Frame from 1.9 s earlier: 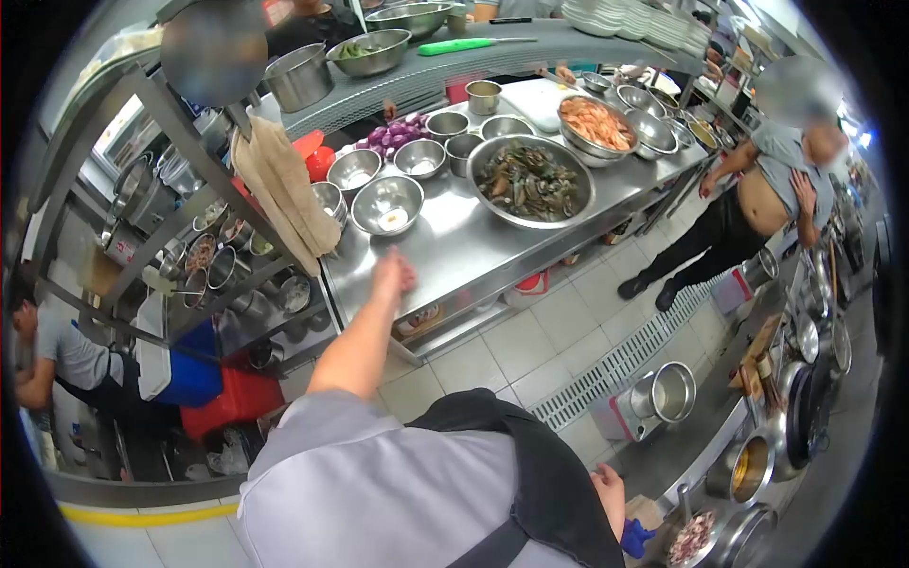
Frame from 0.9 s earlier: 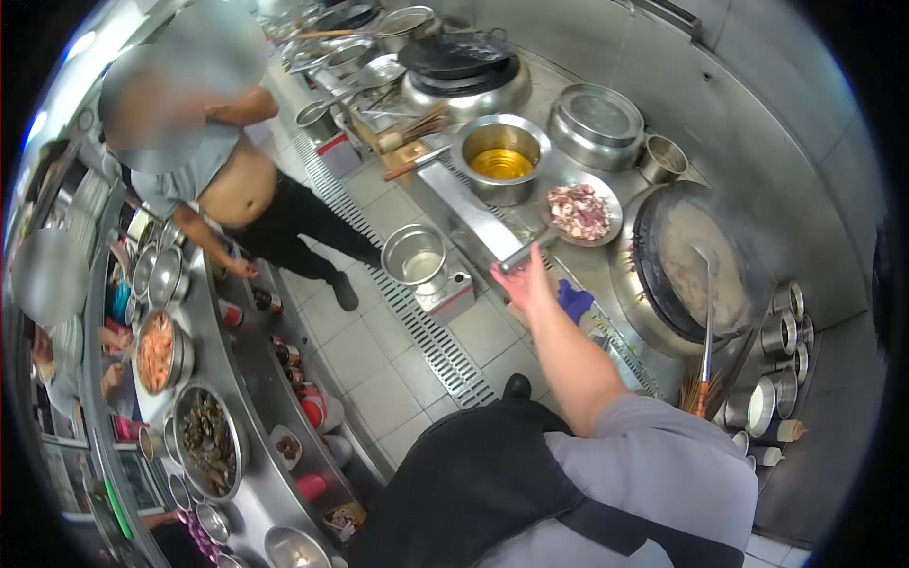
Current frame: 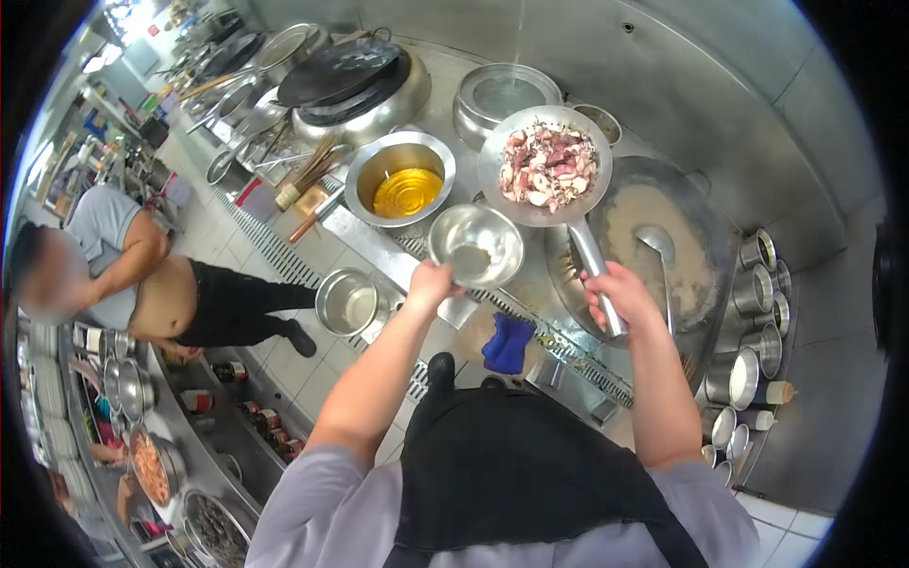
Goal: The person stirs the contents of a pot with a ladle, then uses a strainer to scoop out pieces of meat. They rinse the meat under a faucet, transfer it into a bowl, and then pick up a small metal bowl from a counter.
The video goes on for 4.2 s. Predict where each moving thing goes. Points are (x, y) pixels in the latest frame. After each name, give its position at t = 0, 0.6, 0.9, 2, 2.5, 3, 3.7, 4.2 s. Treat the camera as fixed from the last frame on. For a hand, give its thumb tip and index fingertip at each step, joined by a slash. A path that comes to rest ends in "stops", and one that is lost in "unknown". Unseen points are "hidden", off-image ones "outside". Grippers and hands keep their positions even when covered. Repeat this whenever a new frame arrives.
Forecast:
medium stainless steel bowl: (476, 246) (498, 196) (482, 219) outside outside stops
perforated metal strainer with handle: (547, 166) (565, 146) (585, 145) (486, 277) (471, 300) stops
left hand: (450, 266)/(453, 269) (480, 216)/(485, 213) (459, 244)/(465, 240) outside outside outside outside outside
right hand: (589, 282)/(589, 278) (606, 289)/(617, 269) (598, 281)/(606, 277) (478, 328)/(487, 293) (427, 455)/(417, 436) (411, 470)/(404, 456) outside (390, 497)/(379, 479)

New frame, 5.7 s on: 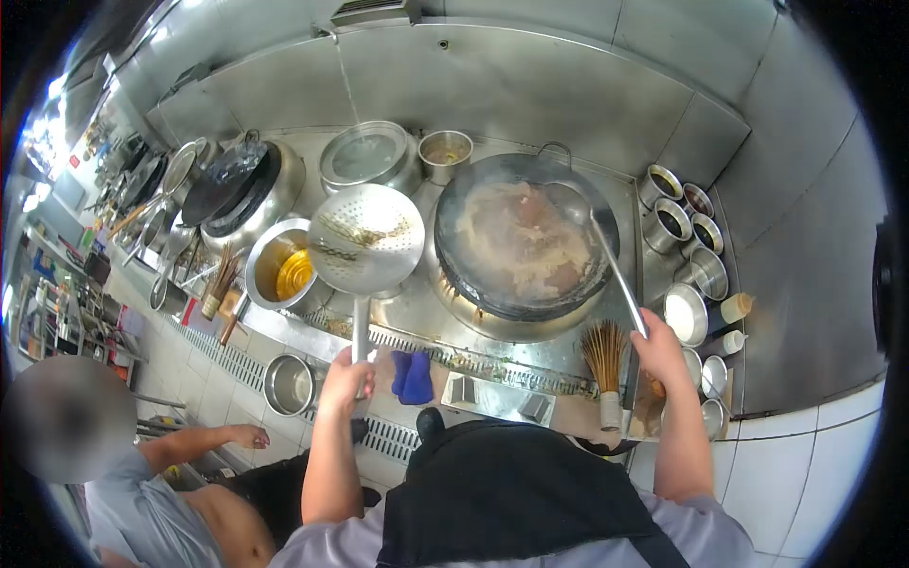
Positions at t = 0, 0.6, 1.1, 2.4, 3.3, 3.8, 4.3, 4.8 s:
perforated metal strainer with handle: (365, 239) (486, 157) (511, 235) (520, 240) (559, 249) (553, 236) (465, 202) (386, 231)
long metal ladle with wooden grip: (606, 253) (594, 209) (619, 276) (618, 266) (635, 267) (634, 251) (617, 256) (553, 294)
left hand: (371, 363)/(369, 351) (404, 233)/(399, 218) (422, 286)/(417, 277) (439, 286)/(437, 281) (481, 322)/(487, 321) (474, 335)/(482, 326) (401, 317)/(410, 311) (345, 337)/(351, 330)
right hand: (633, 332)/(636, 312) (634, 259)/(631, 244) (648, 330)/(646, 329) (644, 322)/(644, 305) (647, 365)/(655, 337) (627, 328)/(626, 305) (620, 310)/(618, 300) (561, 312)/(556, 307)

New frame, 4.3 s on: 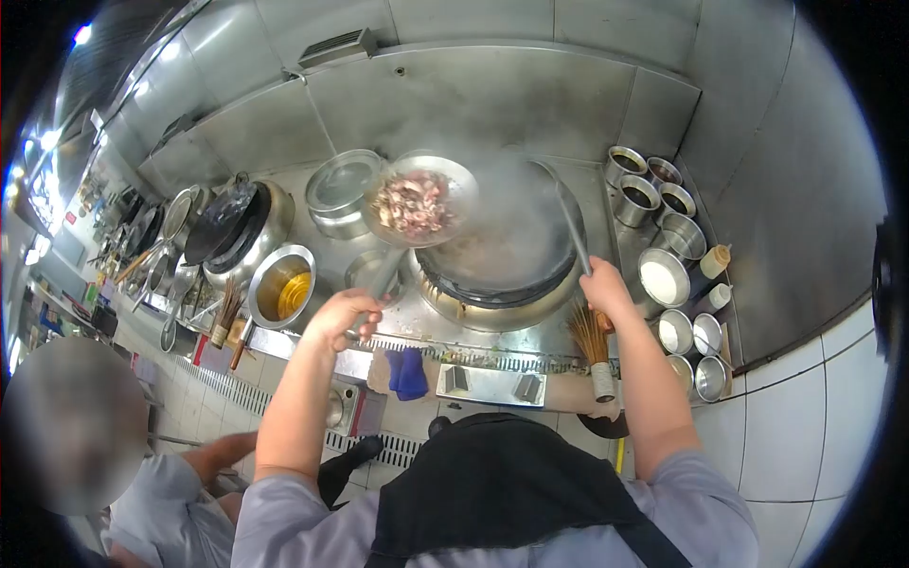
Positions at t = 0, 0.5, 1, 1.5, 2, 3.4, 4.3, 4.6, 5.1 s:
perforated metal strainer with handle: (420, 200) (362, 237) (353, 267) (350, 283) stops
long metal ladle with wooden grip: (572, 227) (519, 272) (480, 273) (488, 235) (351, 180) (351, 177) (362, 247) (387, 245) (388, 285)
left hand: (378, 304)/(387, 299) (334, 331)/(340, 326) (337, 362)/(344, 357) (344, 369)/(348, 365) (354, 353)/(357, 355) (340, 419)/(351, 421) (326, 374)/(337, 378) (331, 367)/(341, 373) (360, 344)/(362, 350)
right hand: (585, 276)/(582, 268) (527, 286)/(524, 284) (520, 300)/(507, 301) (532, 287)/(528, 259) (374, 209)/(375, 209) (373, 202)/(376, 203) (395, 255)/(388, 262) (425, 290)/(424, 288) (434, 334)/(435, 317)

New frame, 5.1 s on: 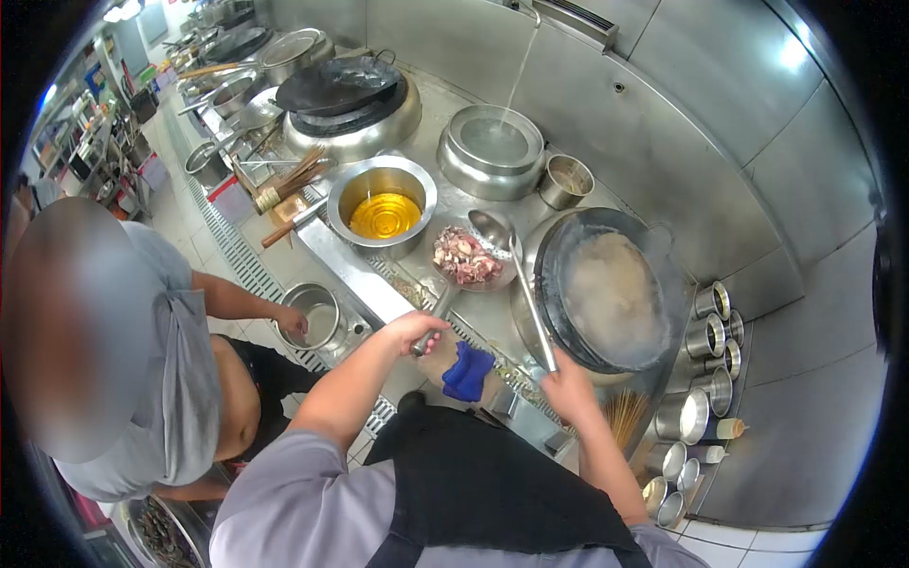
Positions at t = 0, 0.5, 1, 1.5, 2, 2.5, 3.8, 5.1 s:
perforated metal strainer with handle: (473, 253) (500, 226) (488, 250) (489, 250) (491, 240) (512, 198) (512, 201) (528, 187)
long metal ladle with wooden grip: (528, 295) (609, 266) (603, 277) (620, 261) (614, 269) (588, 273) (577, 264) (558, 316)
left hand: (444, 321)/(443, 327) (457, 341)/(456, 333) (447, 353)/(449, 343) (451, 349)/(456, 338) (452, 347)/(456, 334) (465, 331)/(463, 318) (463, 298)/(465, 293) (484, 315)/(487, 305)
right hand: (548, 373)/(553, 354) (612, 381)/(608, 349) (609, 385)/(607, 354) (620, 371)/(621, 339) (612, 366)/(615, 336) (588, 372)/(593, 347) (597, 355)/(597, 325) (596, 360)/(573, 349)

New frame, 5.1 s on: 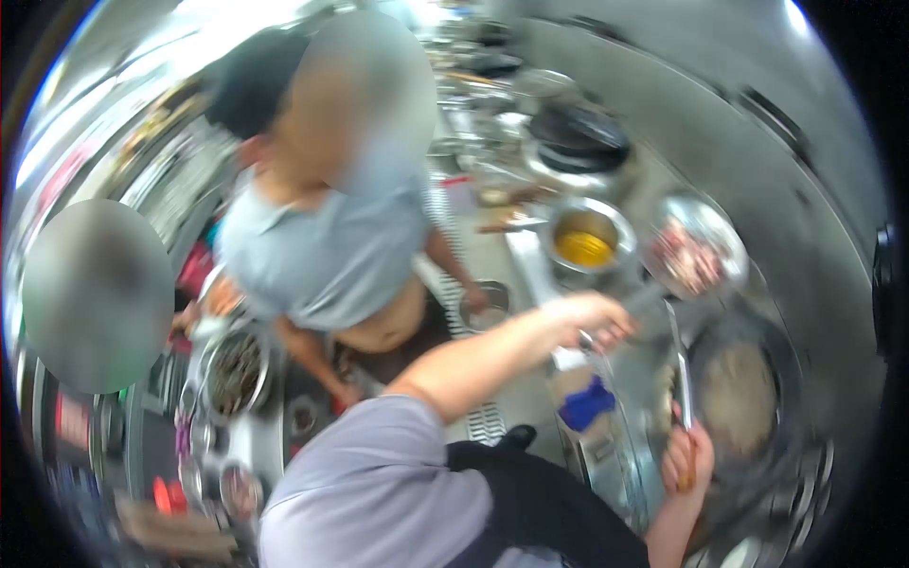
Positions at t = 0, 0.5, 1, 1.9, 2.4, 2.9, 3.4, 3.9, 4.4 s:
perforated metal strainer with handle: (693, 247) (549, 373) (252, 476) (188, 509) (177, 510) (163, 509) (262, 424) (599, 328) (653, 297)
long metal ladle with wooden grip: (682, 369) (606, 478) (334, 505) (221, 491) (223, 496) (218, 489) (337, 458) (709, 353) (722, 247)
left hand: (625, 328)/(630, 327) (472, 502)/(486, 483) outside/(294, 565) outside outside/(228, 567) outside/(219, 561) (277, 530)/(282, 514) (509, 423)/(516, 412) (609, 351)/(605, 352)
right hand: (694, 426)/(680, 407) (626, 518)/(604, 503) (383, 532)/(372, 524) (251, 509)/(251, 506) (254, 514)/(254, 511) (253, 507)/(252, 504) (402, 538)/(379, 516) (687, 406)/(686, 407) (712, 268)/(712, 274)

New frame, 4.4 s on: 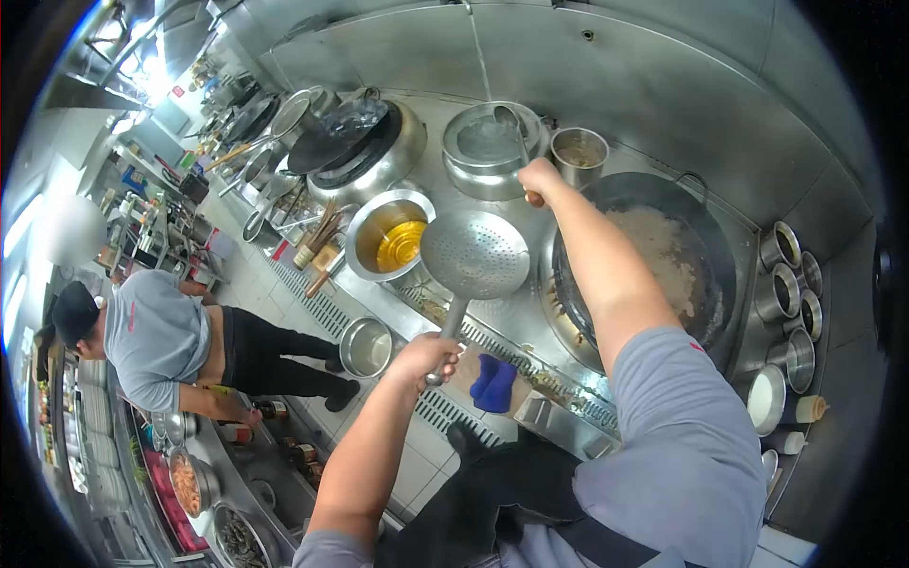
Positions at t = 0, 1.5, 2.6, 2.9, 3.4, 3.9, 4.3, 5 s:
long metal ladle with wooden grip: (521, 148) (721, 311) (692, 346) (706, 339) (662, 289) (486, 330) (437, 412) hidden
left hand: (458, 346)/(457, 346) (438, 346)/(439, 342) (397, 411)/(393, 414) (386, 456)/(383, 456) (387, 459)/(388, 464) (402, 535)/(404, 536) outside outside
right hand: (525, 175)/(528, 181) (696, 400)/(703, 385) (697, 436)/(689, 420) (702, 436)/(697, 420) (658, 395)/(658, 379) (485, 375)/(488, 375) (403, 383)/(404, 366) unknown

